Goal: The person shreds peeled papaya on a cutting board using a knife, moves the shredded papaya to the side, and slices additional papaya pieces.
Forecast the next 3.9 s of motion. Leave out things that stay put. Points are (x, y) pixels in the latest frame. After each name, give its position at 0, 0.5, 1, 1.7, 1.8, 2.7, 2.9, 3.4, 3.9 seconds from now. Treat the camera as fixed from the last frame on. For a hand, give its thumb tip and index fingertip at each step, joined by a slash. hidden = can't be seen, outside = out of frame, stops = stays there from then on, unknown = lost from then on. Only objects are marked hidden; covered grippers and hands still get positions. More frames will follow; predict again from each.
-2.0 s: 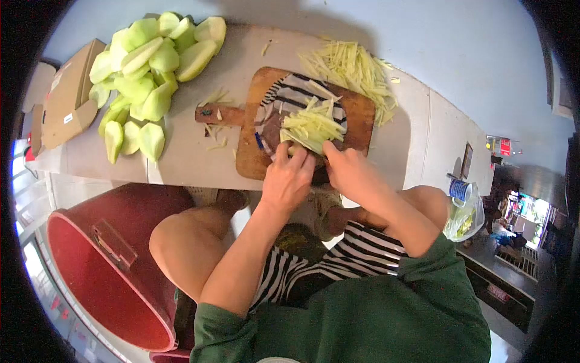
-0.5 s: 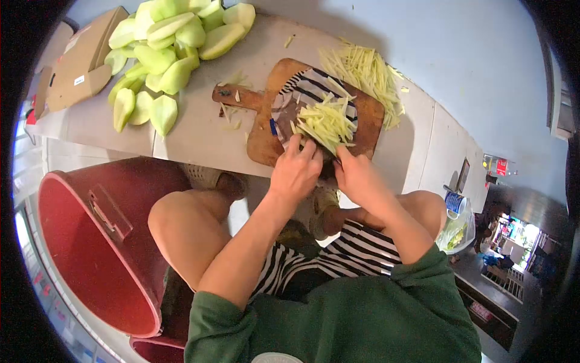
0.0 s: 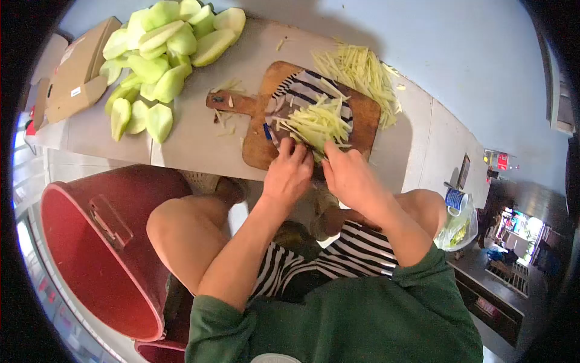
kitchen knife with wooden handle: (305, 143) (304, 144) (305, 146) (355, 99) (387, 85) (419, 98) (333, 138) (369, 84) (386, 72)
striped cloth: (301, 98) (301, 98) (301, 98) (293, 106) (296, 102) (359, 55) (315, 42) (246, 57) (268, 64)
bunch of shredded papaya: (319, 123) (320, 124) (327, 123) (347, 131) (347, 131) (379, 99) (371, 97) hidden hidden
left hand: (305, 167)/(306, 159) (301, 163)/(302, 154) (295, 162)/(300, 150) (283, 147)/(275, 138) (278, 145)/(268, 139) (373, 31)/(372, 33) (324, 9)/(322, 11) (218, 37)/(220, 37) (240, 47)/(243, 46)
right hand: (325, 165)/(329, 154) (327, 169)/(330, 157) (326, 167)/(329, 157) (373, 129)/(379, 128) (398, 118)/(403, 116) (420, 122)/(426, 127) (350, 158)/(355, 155) (381, 91)/(382, 88) (396, 85)/(404, 87)

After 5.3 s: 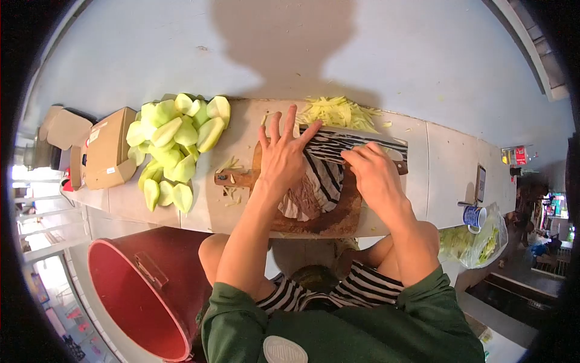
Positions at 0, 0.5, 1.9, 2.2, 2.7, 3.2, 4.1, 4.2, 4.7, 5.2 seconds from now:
kitchen knife with wooden handle: (349, 145) (368, 124) (333, 169) (314, 190) (319, 194) (321, 197) (317, 198) (314, 192) (320, 204) (315, 193)
striped cloth: (313, 181) (306, 172) stops
peeled papaya piece: hidden hidden (255, 153) (288, 182) (307, 195) (308, 195) (304, 193) (306, 194) (308, 191) (309, 190)
left hand: (293, 152)/(317, 122) (247, 127)/(243, 121) (239, 159)/(246, 163) (283, 186)/(282, 189) (305, 203)/(296, 194) (311, 201)/(302, 186) (304, 203)/(294, 186) stops
right hand: (358, 166)/(349, 157) (387, 155)/(385, 137) (338, 186)/(336, 163) (329, 211)/(322, 180) (327, 215)/(325, 195) (332, 219)/(331, 201) (332, 228)/(336, 216) (326, 220)/(331, 212) (335, 236)/(341, 225) (326, 221)/(334, 214)

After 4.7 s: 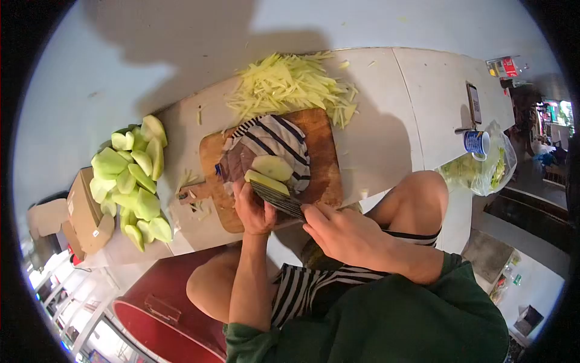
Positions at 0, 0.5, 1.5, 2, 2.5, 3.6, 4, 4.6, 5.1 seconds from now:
kitchen knife with wooden handle: (279, 200) (272, 184) (272, 191) (276, 198) (268, 185) (312, 128) (319, 139) (298, 177) (286, 188)
peeled papaya piece: (267, 182) (269, 178) (272, 177) (271, 177) (273, 173) (288, 170) (279, 179) (267, 191) (264, 189)
left hand: (273, 197)/(252, 177) (271, 193)/(255, 181) (269, 190)/(254, 181) (269, 191)/(252, 179) (268, 187)/(252, 178) (306, 176)/(292, 146) (293, 180)/(287, 163) (274, 199)/(264, 179) (268, 210)/(270, 193)
right hand: (309, 232)/(312, 216) (296, 212)/(303, 201) (296, 217)/(305, 208) (299, 223)/(310, 215) (290, 206)/(297, 199) (334, 155)/(348, 151) (343, 169)/(356, 163) (327, 202)/(325, 173) (304, 205)/(316, 196)

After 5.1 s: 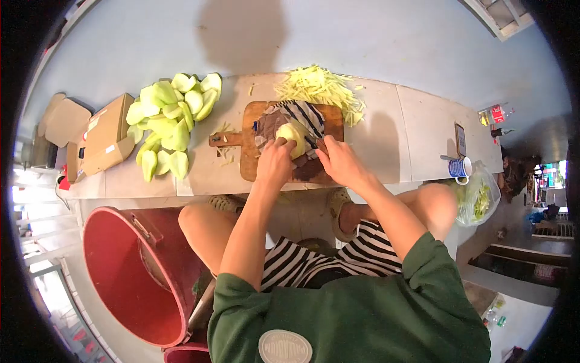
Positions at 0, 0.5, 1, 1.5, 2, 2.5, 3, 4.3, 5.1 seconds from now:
kitchen knife with wooden handle: (309, 137) (288, 126) (298, 131) (298, 136) (299, 137) (298, 138) (298, 141) (294, 141) (295, 148)
right hand: (319, 152)/(328, 150) (312, 145)/(320, 138) (313, 147)/(321, 141) (312, 148)/(320, 142) (314, 150)/(323, 144) (313, 150)/(322, 145) (313, 152)/(323, 148) (312, 159)/(322, 155) (310, 163)/(321, 160)

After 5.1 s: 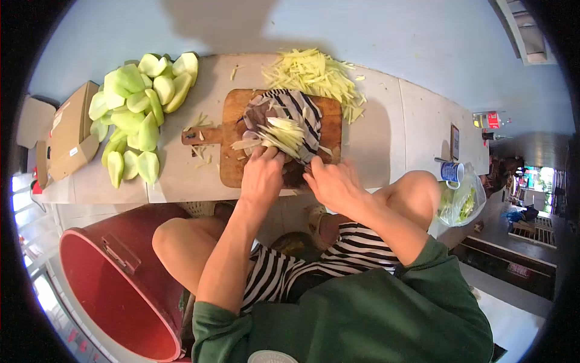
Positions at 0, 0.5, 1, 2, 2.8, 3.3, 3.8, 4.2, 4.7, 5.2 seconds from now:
kitchen knife with wooden handle: (289, 154) (278, 149) (282, 152) (284, 159) (284, 160) (285, 160) (286, 162) (291, 164) (314, 135) (352, 147)
peeled papaya piece: (282, 136) (284, 137) (282, 138) (282, 139) (283, 139) (282, 139) (282, 139) (283, 139) (283, 141) (300, 137)
left hand: (276, 166)/(282, 157) (274, 166)/(281, 156) (275, 167)/(279, 160) (274, 174)/(278, 163) (271, 175)/(275, 163) (271, 173)/(275, 163) (270, 169)/(275, 161) (271, 165)/(275, 159) (247, 130)/(239, 124) (277, 102)/(270, 113)
right hand: (306, 175)/(319, 170) (308, 177)/(320, 173) (307, 178)/(322, 174) (306, 185)/(321, 181) (302, 184)/(316, 180) (303, 187)/(319, 183) (305, 186)/(319, 183) (306, 187)/(321, 185) (330, 165)/(343, 167) (361, 175)/(371, 182)

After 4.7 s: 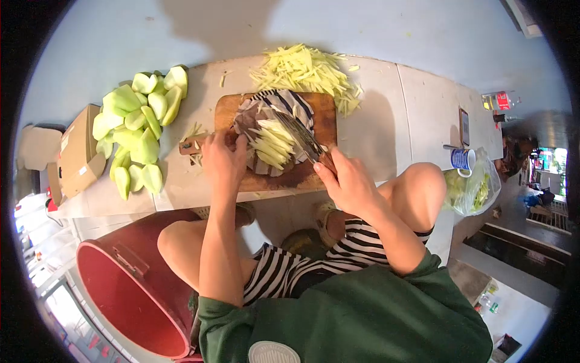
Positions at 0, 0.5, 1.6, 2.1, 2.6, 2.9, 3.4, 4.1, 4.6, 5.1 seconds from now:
kitchen knife with wooden handle: (300, 135) (341, 144) (292, 101) (283, 145) (286, 40) (301, 39) (318, 89) (343, 81) (336, 60) (303, 135)
striped cloth: (274, 125) (282, 123) (213, 138) (209, 145) (245, 151) (278, 139) (288, 139) (277, 142) stops
peeled papaya piece: (273, 142) (288, 138) hidden hidden hidden hidden hidden hidden hidden hidden
left hand: (235, 136)/(228, 131) (262, 106)/(256, 116) (178, 110)/(182, 118) (161, 125)/(167, 130) (204, 137)/(207, 142) (229, 127)/(234, 134) (265, 139)/(281, 104) (215, 83)/(214, 76) (165, 98)/(150, 91) (215, 128)/(199, 115)
right hand: (318, 165)/(333, 165) (352, 173)/(365, 179) (311, 99)/(314, 90) (306, 141)/(310, 134) (313, 48)/(318, 40) (332, 67)/(343, 62) (360, 107)/(349, 91) (375, 107)/(370, 88) (359, 87)/(364, 79) (323, 151)/(333, 147)

